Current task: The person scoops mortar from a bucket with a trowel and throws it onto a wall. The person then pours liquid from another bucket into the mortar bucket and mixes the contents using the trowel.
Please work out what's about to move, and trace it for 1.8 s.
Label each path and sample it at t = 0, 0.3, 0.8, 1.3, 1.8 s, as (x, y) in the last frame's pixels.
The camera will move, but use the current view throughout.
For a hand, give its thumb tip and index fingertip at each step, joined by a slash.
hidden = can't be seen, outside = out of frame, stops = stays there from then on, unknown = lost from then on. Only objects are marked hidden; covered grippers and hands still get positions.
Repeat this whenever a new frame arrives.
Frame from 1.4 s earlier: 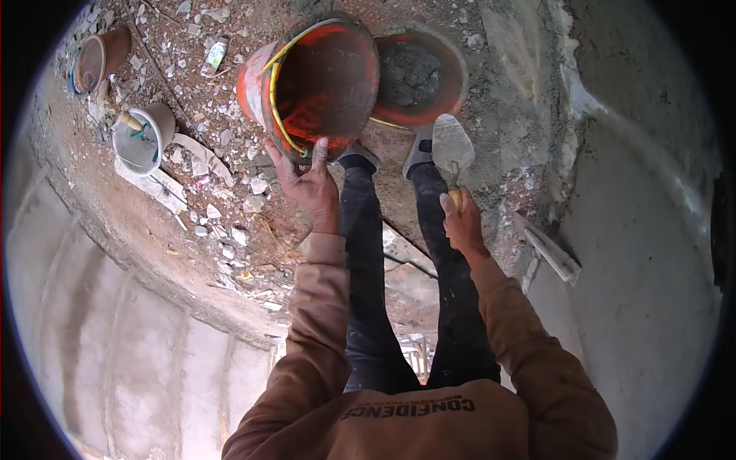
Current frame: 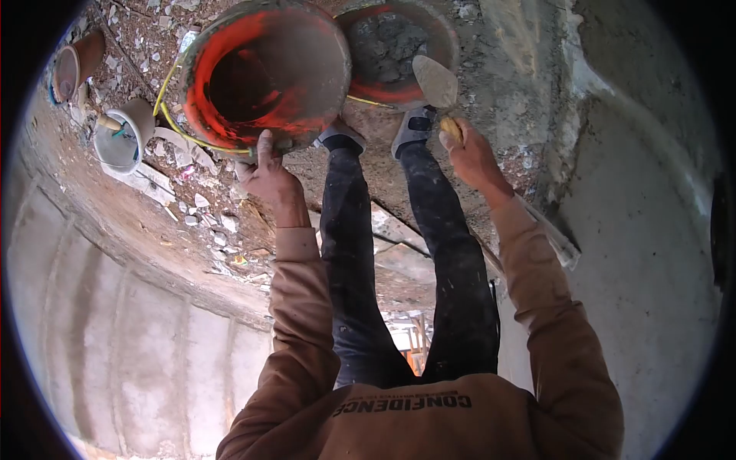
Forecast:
orange bucket with gray liquid: (267, 78) (210, 95) (222, 104) stops
orange mortar bucket with yellow handle: (397, 54) (397, 54) (397, 54) (414, 53) (437, 44)
wooden-handled trowel: (439, 94) (383, 32) (404, 42) (407, 66) (478, 27)
left hand: (266, 135)/(250, 135) (210, 139)/(215, 136) (344, 99)/(332, 86) (380, 82)/(362, 59) (417, 59)/(407, 44)
right hand: (444, 135)/(450, 122) (402, 38)/(405, 35) (429, 70)/(435, 58) (404, 58)/(402, 75) (485, 54)/(495, 55)

